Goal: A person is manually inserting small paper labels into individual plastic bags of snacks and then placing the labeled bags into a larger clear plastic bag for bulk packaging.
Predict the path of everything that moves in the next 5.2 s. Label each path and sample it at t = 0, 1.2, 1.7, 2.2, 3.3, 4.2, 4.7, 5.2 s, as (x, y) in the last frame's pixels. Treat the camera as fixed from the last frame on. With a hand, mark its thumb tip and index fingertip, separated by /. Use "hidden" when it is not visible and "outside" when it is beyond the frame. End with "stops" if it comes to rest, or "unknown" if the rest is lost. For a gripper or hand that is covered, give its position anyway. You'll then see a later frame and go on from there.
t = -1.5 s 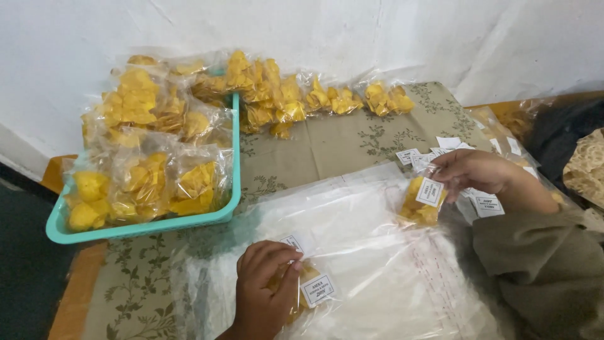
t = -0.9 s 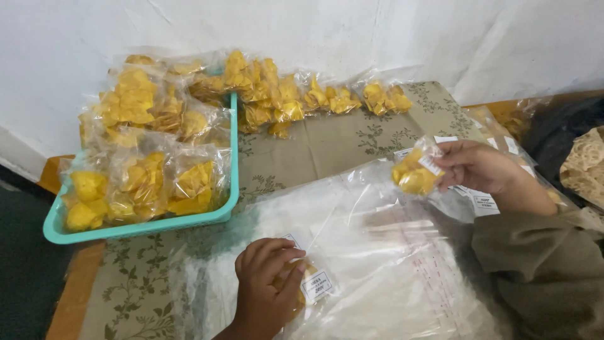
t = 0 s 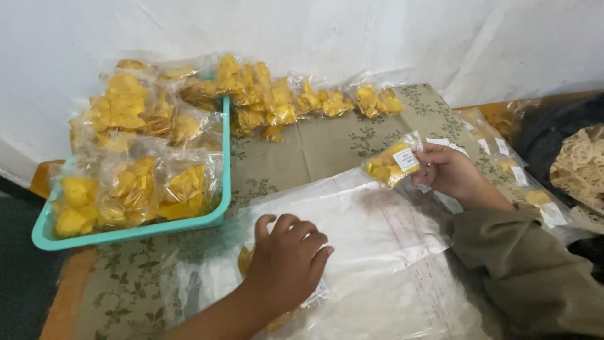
small bag of yellow chips: (393, 162) hidden (316, 201) (274, 223) stops
small bag of yellow chips: (368, 98) (368, 98) (368, 98) (368, 98) (368, 98) (373, 91) (434, 36) outside
left hand: (329, 246)/(323, 247) (400, 184)/(400, 180) (349, 247)/(330, 205) (307, 275)/(272, 224) (316, 290)/(293, 235) (315, 287)/(291, 232) outside outside
right hand: (417, 155)/(408, 155) (379, 204)/(373, 208) (348, 222)/(328, 211) (326, 228)/(325, 225) (449, 252)/(420, 265) (363, 95)/(368, 99) outside outside

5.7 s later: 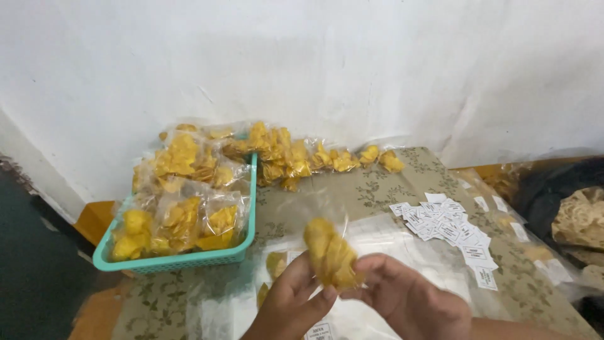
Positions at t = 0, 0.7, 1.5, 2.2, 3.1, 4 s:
small bag of yellow chips: (328, 249) (321, 287) (290, 279) (297, 285) (297, 273) (297, 272)
small white paper label: hidden hidden hidden hidden (428, 208) (381, 240)
left hand: (330, 281)/(329, 253) (359, 318)/(330, 284) (273, 267)/(279, 249) (305, 304)/(293, 259) (300, 286)/(289, 256) (299, 286)/(289, 256)
right hand: (425, 290)/(356, 271) (351, 287)/(347, 289) (387, 260)/(377, 237) (428, 180)/(425, 169) (426, 211)/(430, 205) (385, 243)/(379, 230)

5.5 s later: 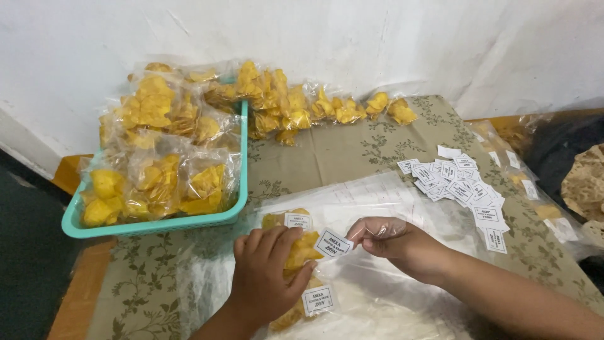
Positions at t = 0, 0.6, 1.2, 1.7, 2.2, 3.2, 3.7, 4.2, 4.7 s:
small bag of yellow chips: (308, 248) (311, 250) (307, 254) (326, 278) (317, 287) (483, 238) (415, 181) (460, 242) (418, 194)
small white paper label: (333, 245) (340, 248) (312, 251) (336, 271) (321, 283) (485, 214) (432, 172) (455, 224) (430, 181)
large clear plastic bag: (363, 264) (363, 264) (363, 264) (363, 264) (363, 264) (363, 264) (362, 249) (369, 262) (368, 265)
left hand: (311, 264)/(299, 234) (319, 268)/(303, 236) (317, 266)/(299, 235) (329, 284)/(322, 250) (316, 268)/(312, 270) (319, 272)/(317, 264) (297, 252)/(297, 249) (301, 254)/(300, 253) (316, 270)/(312, 259)
right hand: (361, 242)/(352, 243) (356, 239)/(348, 237) (370, 242)/(350, 226) (367, 252)/(361, 259) (385, 235)/(391, 238) (489, 199)/(492, 214) (436, 168)/(432, 172) (450, 215)/(458, 218) (430, 173)/(422, 179)

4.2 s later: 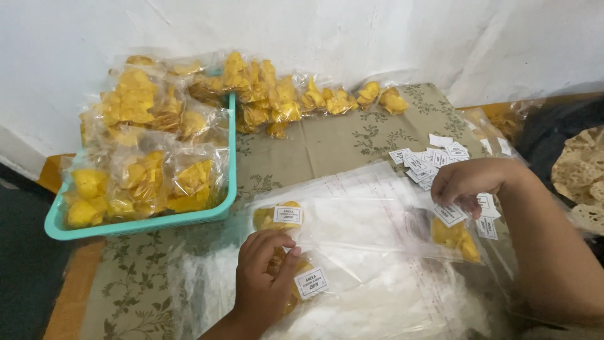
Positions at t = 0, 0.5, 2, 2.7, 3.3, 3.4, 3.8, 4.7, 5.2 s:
small bag of yellow chips: (454, 231) (413, 186) (369, 272) (363, 294) (366, 271) (353, 259) (353, 257) stops
small bag of yellow chips: (394, 101) (394, 101) (394, 101) (394, 101) (394, 101) (394, 101) (394, 101) (396, 95) (320, 292)
small white paper label: (449, 213) (425, 172) (382, 252) (376, 268) (378, 251) (369, 245) (373, 252) (375, 247) (375, 247)
large clear plastic bag: (363, 255) (364, 259) (352, 265) (360, 275) (361, 260) (362, 257) stops
left hand: (295, 250)/(294, 248) (310, 265)/(306, 254) (328, 285)/(313, 245) (323, 281)/(313, 253) (321, 275)/(315, 255) (319, 274)/(314, 255) (315, 274)/(310, 255) (315, 274)/(311, 259) (328, 318)/(326, 261)
right hand: (444, 205)/(453, 208) (424, 164)/(416, 170) (389, 245)/(368, 237) (379, 255)/(355, 244) (384, 252)/(356, 236) (378, 252)/(352, 235) (390, 252)/(401, 253) (407, 97)/(406, 98) (387, 293)/(391, 289)

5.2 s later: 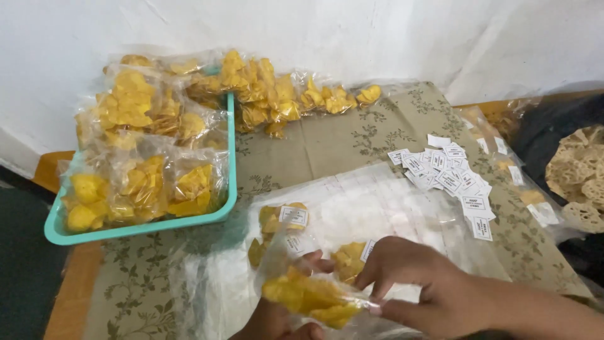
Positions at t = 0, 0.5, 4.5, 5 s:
small bag of yellow chips: (313, 297) (327, 293) (312, 336) (313, 333)
left hand: (321, 321)/(319, 264) (322, 316)/(334, 301) unknown
right hand: (378, 298)/(382, 295) (385, 247)/(356, 231) (369, 292)/(344, 286) (415, 286)/(380, 292)

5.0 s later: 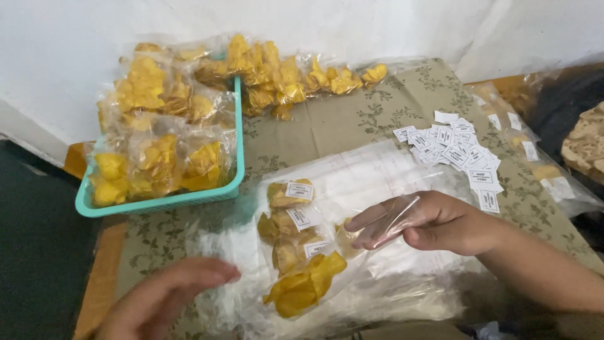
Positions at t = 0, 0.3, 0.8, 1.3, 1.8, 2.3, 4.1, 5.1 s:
small bag of yellow chips: (311, 280) (356, 264) (318, 234) (326, 243) (330, 251) (334, 253) (356, 264) (349, 266)
small white paper label: hidden hidden hidden (442, 137) (440, 145) hidden (371, 255) (364, 263)
left hand: (192, 339)/(219, 281) (333, 281)/(338, 254) (321, 260)/(319, 221) (324, 263)/(321, 227) (325, 263)/(323, 238) (329, 268)/(330, 241) (261, 275)/(251, 193) (351, 253)/(365, 254)
right hand: (406, 238)/(374, 246) (441, 220)/(400, 216) (450, 163)/(461, 149) (443, 131)/(447, 136) (443, 144)/(447, 135) (401, 231)/(385, 223) (410, 223)/(390, 219) (357, 267)/(350, 231)

